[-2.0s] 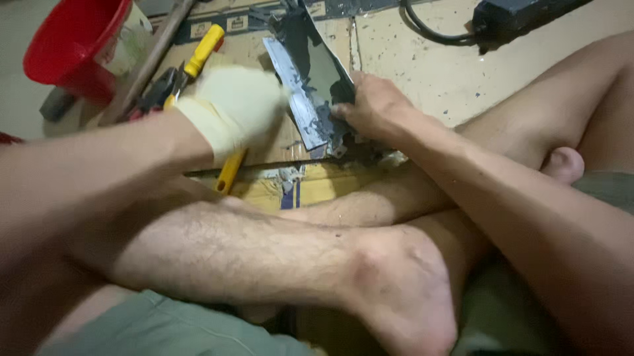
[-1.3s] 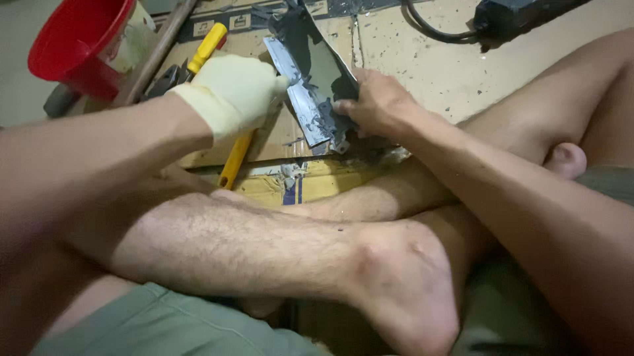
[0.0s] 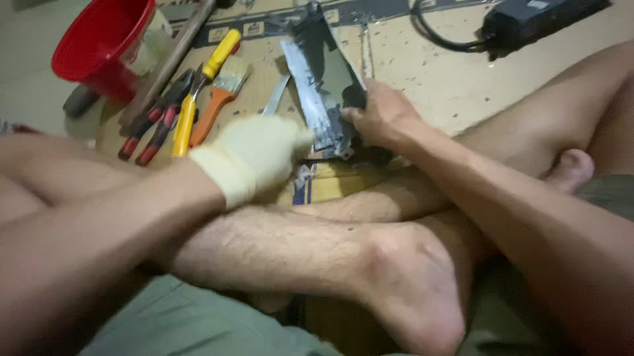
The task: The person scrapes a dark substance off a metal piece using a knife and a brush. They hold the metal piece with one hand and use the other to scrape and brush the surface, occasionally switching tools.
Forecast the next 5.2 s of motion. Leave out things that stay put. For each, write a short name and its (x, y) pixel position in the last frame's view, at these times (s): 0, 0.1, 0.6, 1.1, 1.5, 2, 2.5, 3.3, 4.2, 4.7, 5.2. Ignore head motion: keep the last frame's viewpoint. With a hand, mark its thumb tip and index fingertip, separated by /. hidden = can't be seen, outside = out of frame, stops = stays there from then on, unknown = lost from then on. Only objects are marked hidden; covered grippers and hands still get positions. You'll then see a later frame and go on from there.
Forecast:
wooden-handled screwdriver with wrapped shaft: (302, 114) (301, 116) (305, 147) (306, 116) (304, 119) hidden hidden hidden hidden hidden hidden
left hand: (302, 157)/(299, 161) (286, 129)/(285, 135) (292, 154)/(307, 148) (295, 134)/(311, 134) (285, 134)/(293, 138) (293, 151)/(304, 152) (307, 156)/(309, 157) (308, 151)/(311, 157) (307, 159)/(311, 165) (307, 150)/(312, 158) (319, 165)/(321, 163)

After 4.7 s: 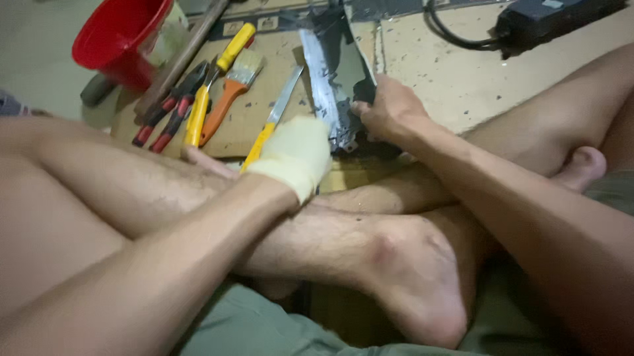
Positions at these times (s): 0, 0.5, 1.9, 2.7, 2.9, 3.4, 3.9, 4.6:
bent metal casing with dark coating: (337, 77) (337, 75) (365, 55) (366, 60) (359, 63) (365, 48) (370, 43) (378, 34)
orange-handled paintbrush: (233, 90) (233, 90) (233, 90) (278, 42) (295, 36) (319, 42) (337, 52) (314, 68)
wooden-handled screwdriver with wrapped shaft: hidden hidden (292, 135) (280, 148) stops
left hand: (318, 142)/(322, 151) (329, 157)/(331, 156) (289, 117)/(287, 141) (271, 56)/(272, 68) (285, 48)/(282, 55) (296, 56)/(316, 59) (314, 69)/(319, 83) (303, 81)/(302, 91)
right hand: (360, 103)/(369, 95) (360, 102)/(370, 95) (398, 69)/(399, 64) (409, 65)/(411, 42) (411, 68)/(397, 47) (412, 56)/(390, 48) (419, 54)/(394, 33) (425, 44)/(406, 21)

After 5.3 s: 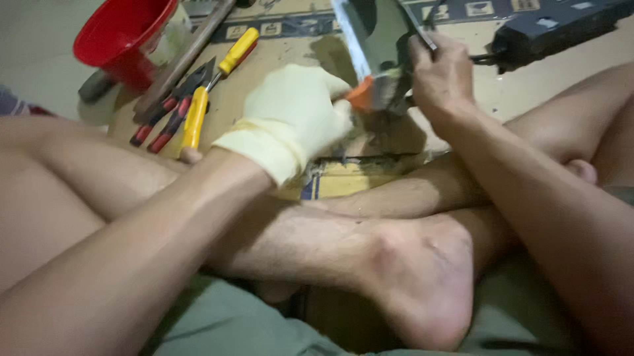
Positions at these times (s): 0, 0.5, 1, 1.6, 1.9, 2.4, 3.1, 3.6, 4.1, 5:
bent metal casing with dark coating: (382, 42) (403, 36) (408, 32) (433, 18) (426, 18) (420, 20) (408, 25) (419, 20) (454, 16) (456, 23)
orange-handled paintbrush: (363, 94) (315, 104) (285, 71) (359, 104) (304, 59) (298, 92) (273, 43) (367, 99) outside (383, 30)
left hand: (343, 108)/(352, 110) (334, 97)/(303, 122) (245, 80)/(269, 73) (335, 100)/(344, 99) (291, 58)/(283, 63) (279, 85)/(285, 87) (259, 49)/(247, 56) (356, 76)/(358, 68) outside (370, 36)/(360, 34)
right hand: (415, 40)/(405, 47) (435, 23)/(427, 27) (439, 25)/(445, 23) (466, 19)/(454, 26) (459, 21)/(446, 35) (455, 22)/(448, 24) (446, 18)/(447, 25) (475, 2)/(453, 54) (520, 1)/(484, 59) (521, 20)/(486, 52)

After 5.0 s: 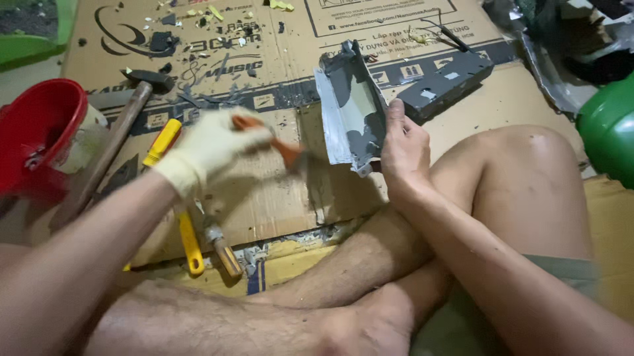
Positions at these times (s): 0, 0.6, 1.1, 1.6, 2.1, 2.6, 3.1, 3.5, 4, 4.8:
bent metal casing with dark coating: (352, 109) (324, 126) (297, 144) (292, 154) (290, 152) (293, 153) (290, 159) (285, 163) stops
orange-handled paintbrush: (284, 150) (173, 185) (152, 148) (163, 195) stops
yellow-handled knife: (185, 218) (185, 218) (185, 218) (167, 199) (217, 195) (176, 257) (211, 183) (255, 198) (261, 197) (267, 215)
left hand: (279, 138)/(271, 131) (162, 163)/(170, 158) (162, 189)/(186, 164) (204, 220)/(183, 229) (218, 211)/(223, 207) (188, 211)/(176, 205) (197, 201)/(204, 200) (258, 199)/(251, 208) (258, 197)/(245, 217) (265, 216)/(256, 223)
right hand: (398, 107)/(381, 126) (369, 114)/(369, 155) (323, 127)/(335, 135) (309, 175)/(316, 158) (319, 169)/(324, 154) (316, 169)/(324, 154) (318, 174)/(323, 168) (319, 177)/(318, 165) stops

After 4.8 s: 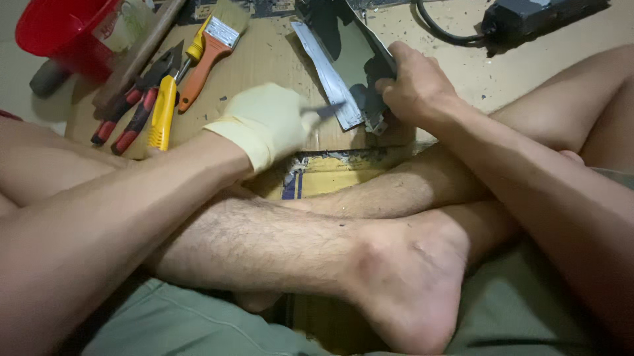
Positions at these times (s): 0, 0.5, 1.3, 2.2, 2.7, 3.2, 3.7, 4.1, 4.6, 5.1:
bent metal casing with dark coating: (345, 61) (343, 62) (340, 63) (340, 61) (336, 69) (335, 66) (335, 66) (332, 66) stops
yellow-handled knife: (319, 113) (316, 128) (311, 123) (242, 115) stops
wooden-handled screwdriver with wrapped shaft: hidden hidden hidden (299, 132) (319, 124) (327, 126) (335, 128) (339, 133) stops
left hand: (317, 114)/(304, 126) (319, 130)/(296, 142) (315, 125)/(284, 139) (301, 134)/(304, 133) (311, 124)/(323, 127) (330, 130)/(319, 135) (310, 132)/(312, 148) (330, 136)/(331, 143) (320, 130)/(340, 128) (336, 134)/(337, 145)
right hand: (385, 84)/(388, 71) (383, 85)/(384, 76) (384, 85)/(385, 74) (383, 81)/(384, 71) (382, 82)/(378, 79) (382, 82)/(381, 78) (383, 83)/(376, 79) stops

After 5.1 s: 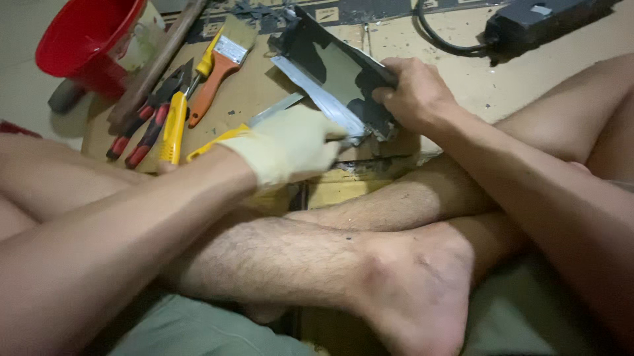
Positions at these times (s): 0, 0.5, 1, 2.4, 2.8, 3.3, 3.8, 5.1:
bent metal casing with dark coating: (333, 77) (334, 77) (332, 77) (336, 76) (336, 75) (334, 75) (335, 75) (346, 54)
wooden-handled screwdriver with wrapped shaft: (344, 143) (334, 154) (337, 152) (338, 154) (337, 153) (336, 153) (327, 147) (295, 108)
left hand: (342, 144)/(342, 155) (326, 158)/(338, 156) (330, 157)/(341, 150) (329, 159)/(339, 153) (328, 158)/(337, 149) (327, 157)/(338, 152) (318, 156)/(321, 153) (290, 118)/(303, 111)
right hand: (381, 94)/(376, 88) (379, 92)/(372, 87) (381, 92)/(375, 89) (383, 95)/(380, 88) (381, 94)/(377, 88) (381, 92)/(375, 88) (382, 93)/(375, 90) (394, 57)/(406, 60)

